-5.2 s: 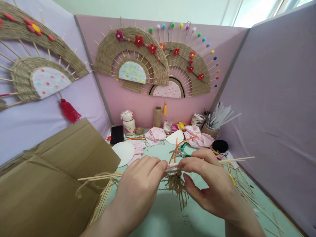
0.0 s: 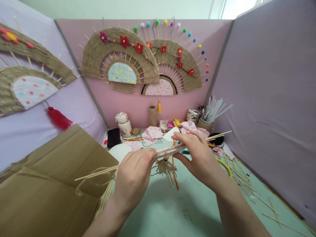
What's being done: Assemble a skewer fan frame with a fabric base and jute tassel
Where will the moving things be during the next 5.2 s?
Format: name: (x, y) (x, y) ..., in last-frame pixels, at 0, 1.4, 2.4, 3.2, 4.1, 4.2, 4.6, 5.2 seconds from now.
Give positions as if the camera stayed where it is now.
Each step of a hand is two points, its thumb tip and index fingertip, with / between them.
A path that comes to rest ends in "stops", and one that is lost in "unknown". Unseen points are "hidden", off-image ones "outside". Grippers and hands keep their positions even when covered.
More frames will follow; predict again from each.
skewer fan frame with pink fabric base and jute tassel: (167, 152) (180, 143) (171, 169) (171, 174) (177, 173) (180, 172) (188, 171) (239, 176)
length of jute twine: (83, 184) (144, 179) (154, 183) (138, 187) (139, 186) (132, 188) (133, 185) (142, 195)
left hand: (153, 157)/(157, 153) (131, 148)/(135, 144) (147, 186)/(146, 179) (145, 205)/(150, 209) (135, 193)/(133, 189) (127, 181)/(126, 180) (114, 166)/(114, 167) (133, 153)/(132, 154)
right hand: (176, 151)/(173, 135) (190, 139)/(187, 131) (188, 171)/(184, 166) (189, 175)/(183, 171) (195, 175)/(189, 171) (197, 174)/(191, 170) (205, 175)/(198, 168) (265, 183)/(256, 167)

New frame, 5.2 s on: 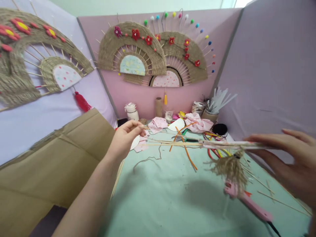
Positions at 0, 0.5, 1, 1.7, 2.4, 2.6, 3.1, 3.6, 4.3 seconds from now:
skewer fan frame with pink fabric base and jute tassel: (232, 145) (203, 124) (192, 77) (191, 138) (187, 151) (192, 156) (192, 145) (180, 149) (180, 137)
length of jute twine: (151, 158) (152, 164) (151, 168) (139, 174) (134, 184) (127, 185) (170, 190) (168, 201) (169, 199)
left hand: (143, 127)/(142, 128) (134, 124)/(132, 125) (153, 139)/(151, 142) (126, 190)/(127, 173) (141, 156)/(138, 159) (126, 147)/(125, 152) (145, 216)/(148, 198) (161, 159)/(153, 153) (167, 138)/(162, 130)
right hand: (252, 147)/(248, 137) (225, 123)/(224, 117) (207, 87)/(213, 83) (206, 140)/(203, 136) (204, 154)/(199, 151) (209, 158)/(203, 156) (209, 152)/(204, 146) (196, 150)/(192, 146) (193, 139)/(191, 135)

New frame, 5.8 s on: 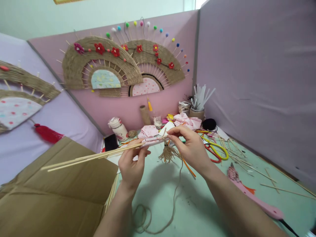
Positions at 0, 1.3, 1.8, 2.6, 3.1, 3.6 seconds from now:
skewer fan frame with pink fabric base and jute tassel: (154, 140) (158, 144) (158, 143) (162, 146) (163, 148) (164, 149)
length of jute twine: (168, 221) (158, 221) stops
pink hot glue gun: (245, 191) hidden (244, 190) (215, 190) (205, 184) (205, 183)
left hand: (145, 147)/(144, 142) (149, 151)/(152, 144) (148, 150)/(149, 143) (149, 155)/(153, 150) (151, 157)/(154, 153) (153, 157)/(155, 152)
right hand: (169, 135)/(168, 136) (219, 172)/(215, 158) (243, 192)/(242, 189) (210, 202)/(189, 185) (202, 194)/(188, 180) (202, 194)/(186, 175)

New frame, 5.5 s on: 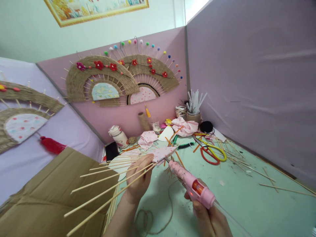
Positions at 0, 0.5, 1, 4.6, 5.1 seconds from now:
pink hot glue gun: (194, 186) (194, 189) (195, 191) hidden (200, 180)

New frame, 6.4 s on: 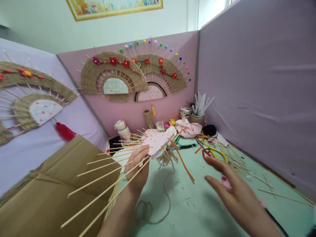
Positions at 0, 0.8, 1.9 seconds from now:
right hand: (207, 174)/(206, 160) (174, 156)/(167, 154) (164, 167)/(159, 163)

